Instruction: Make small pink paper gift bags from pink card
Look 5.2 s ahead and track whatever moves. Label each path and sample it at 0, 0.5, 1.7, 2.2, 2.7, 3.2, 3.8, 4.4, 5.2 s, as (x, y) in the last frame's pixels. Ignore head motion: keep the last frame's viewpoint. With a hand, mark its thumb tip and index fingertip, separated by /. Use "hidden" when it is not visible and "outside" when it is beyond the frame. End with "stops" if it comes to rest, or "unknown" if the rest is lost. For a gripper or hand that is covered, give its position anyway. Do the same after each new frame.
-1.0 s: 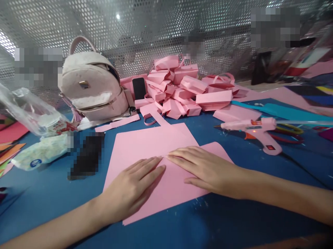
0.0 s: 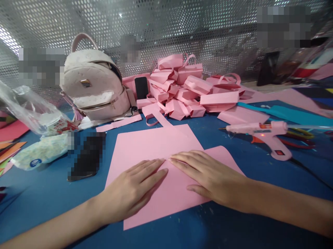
folded pink card sheet: (175, 185) (175, 184) (175, 184) (175, 184) (177, 184) (180, 179) (174, 179) (181, 181) (183, 180)
right hand: (185, 187)/(170, 162) (186, 188)/(170, 163) (186, 187)/(169, 163) (186, 187)/(169, 163) (186, 188)/(169, 164) (172, 176)/(158, 161) (130, 179)/(120, 171) (176, 167)/(161, 158) (214, 171)/(212, 139)

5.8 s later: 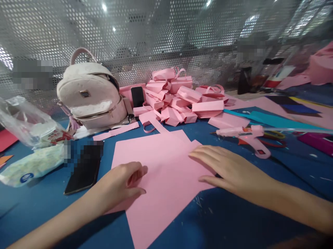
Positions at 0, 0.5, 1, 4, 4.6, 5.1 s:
folded pink card sheet: (164, 185) (181, 162) (171, 173) (169, 162) (162, 162) (163, 163)
left hand: (144, 188)/(138, 182) (139, 223)/(160, 197) (170, 239)/(178, 210) (147, 199)/(158, 188) unknown
right hand: (198, 177)/(188, 155) (193, 164)/(190, 166) (175, 187)/(165, 166) (163, 187)/(160, 182) (204, 170)/(180, 159) (229, 166)/(201, 153)

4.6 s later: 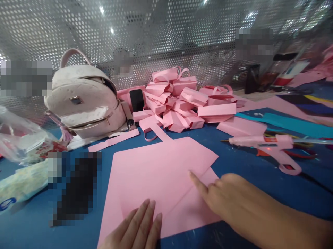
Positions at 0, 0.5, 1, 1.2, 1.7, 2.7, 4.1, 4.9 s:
folded pink card sheet: (166, 178) (167, 178) (167, 182) (168, 181) (171, 186) (168, 185) (172, 182) (163, 187)
right hand: (219, 191)/(187, 175) (250, 186)/(212, 166) (238, 173)/(217, 156) (230, 176)/(208, 166) (213, 248)/(181, 200) (198, 222)/(179, 198) (243, 187)/(232, 191) (206, 203)/(197, 184)

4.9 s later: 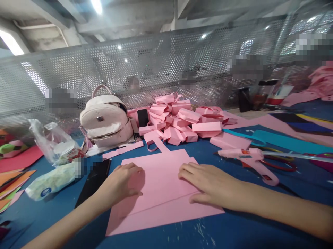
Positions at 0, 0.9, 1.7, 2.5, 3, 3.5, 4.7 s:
folded pink card sheet: (159, 187) (155, 190) (159, 186) (160, 185) (163, 189) (154, 159) (162, 175)
left hand: (137, 193)/(143, 172) (138, 177)/(137, 177) (138, 174)/(143, 173) (139, 178)/(145, 175) (139, 178)/(138, 175) (126, 165)/(126, 169) (150, 196)/(157, 183)
right hand: (192, 201)/(185, 185) (188, 194)/(180, 182) (181, 184)/(168, 165) (182, 184)/(171, 165) (178, 168)/(176, 168) (177, 155)/(177, 158) (180, 179)/(186, 186)

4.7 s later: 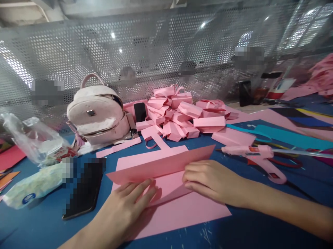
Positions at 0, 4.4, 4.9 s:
folded pink card sheet: (164, 176) (158, 182) (159, 185)
right hand: (184, 181)/(190, 188) (181, 193)/(168, 193) (183, 197)/(172, 196)

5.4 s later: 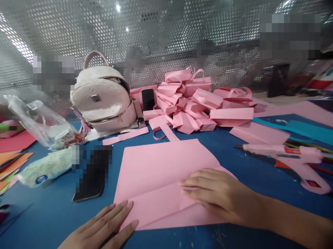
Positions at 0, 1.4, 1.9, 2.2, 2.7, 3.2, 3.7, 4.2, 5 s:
folded pink card sheet: (166, 185) (173, 179) (171, 181) (171, 181) (165, 188) (160, 193) (153, 186) (153, 183) (151, 186)
left hand: outside/(137, 225) (209, 219)/(207, 202) (213, 205)/(235, 190) (219, 200)/(242, 188) (215, 176)/(220, 158) (211, 169)/(215, 159) (194, 164)/(198, 155) (190, 164)/(193, 156) (193, 162)/(196, 155)
right hand: (199, 198)/(183, 196) (255, 207)/(227, 208) unknown

